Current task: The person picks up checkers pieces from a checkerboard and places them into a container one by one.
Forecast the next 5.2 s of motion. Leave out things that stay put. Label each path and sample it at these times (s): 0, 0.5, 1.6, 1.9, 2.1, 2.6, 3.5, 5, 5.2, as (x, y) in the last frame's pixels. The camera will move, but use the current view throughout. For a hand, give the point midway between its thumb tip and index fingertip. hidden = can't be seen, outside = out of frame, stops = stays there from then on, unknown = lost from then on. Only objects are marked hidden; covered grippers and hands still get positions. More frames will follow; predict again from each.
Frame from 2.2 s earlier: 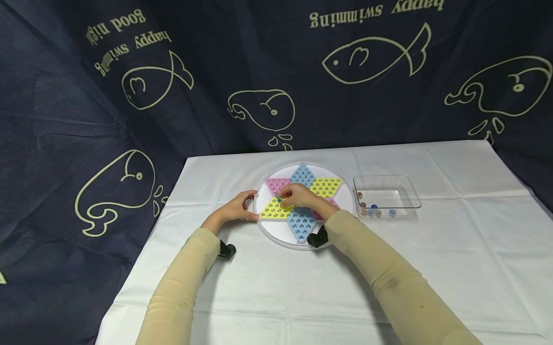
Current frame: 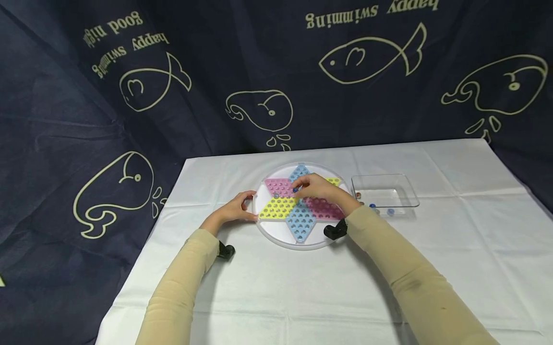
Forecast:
dark blue glass marble: (296, 190) (311, 180) (358, 172) (368, 171) (375, 172) (387, 174) (366, 202) stops
right hand: (298, 192) (314, 182) (357, 172) (367, 172) (374, 172) (385, 173) (389, 175) (317, 176) (307, 178)

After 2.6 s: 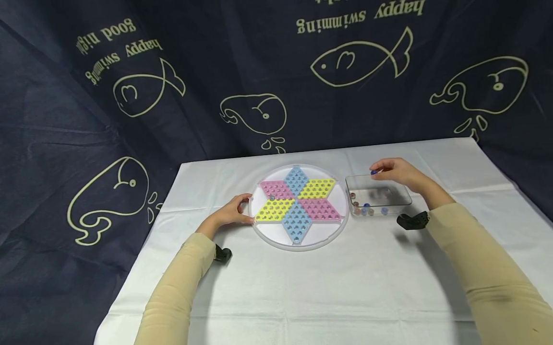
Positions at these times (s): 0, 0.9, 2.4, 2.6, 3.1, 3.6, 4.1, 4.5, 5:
dark blue glass marble: (374, 172) (356, 199) stops
right hand: (377, 173) (381, 175) (311, 177) (302, 179) (286, 185) (276, 193) (274, 198) stops

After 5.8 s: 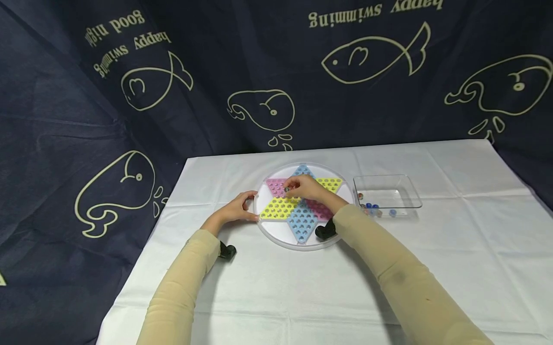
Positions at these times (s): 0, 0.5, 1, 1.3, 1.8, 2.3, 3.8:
gray-green glass marble: (287, 189) (300, 180) (316, 173) (327, 170) (343, 167) (360, 167) (393, 179)
right hand: (290, 192) (303, 184) (320, 175) (331, 172) (347, 169) (364, 169) (397, 181)

